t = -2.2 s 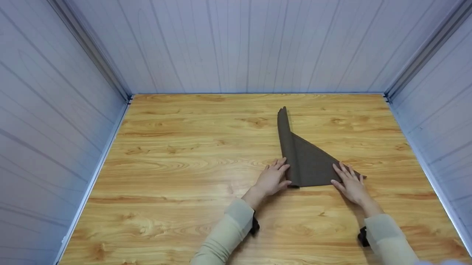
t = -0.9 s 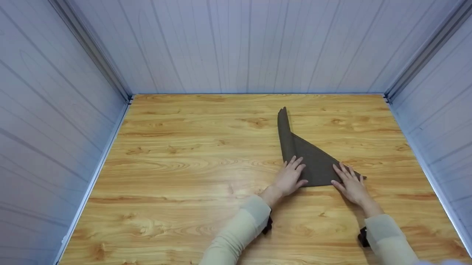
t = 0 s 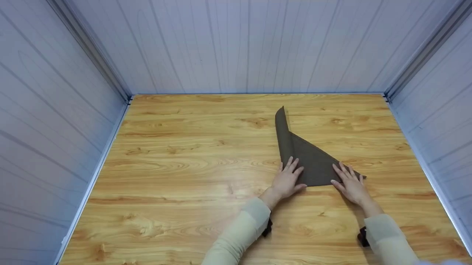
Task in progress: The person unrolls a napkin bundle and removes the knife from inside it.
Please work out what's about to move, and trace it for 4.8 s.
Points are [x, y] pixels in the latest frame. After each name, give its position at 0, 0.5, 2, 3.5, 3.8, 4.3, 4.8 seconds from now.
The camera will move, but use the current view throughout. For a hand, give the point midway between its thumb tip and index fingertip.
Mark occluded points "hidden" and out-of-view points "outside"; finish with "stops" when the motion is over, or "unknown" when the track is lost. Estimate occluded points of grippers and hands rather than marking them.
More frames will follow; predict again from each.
dark brown cloth napkin: [307, 158] [306, 158] hidden [298, 156] stops

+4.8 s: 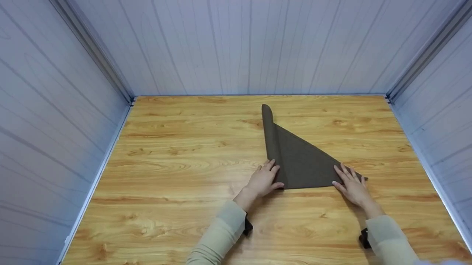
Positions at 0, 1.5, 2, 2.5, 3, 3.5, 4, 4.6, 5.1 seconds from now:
left hand: [279, 173] [291, 172] [289, 173] [287, 173] [283, 173] [281, 172] unknown

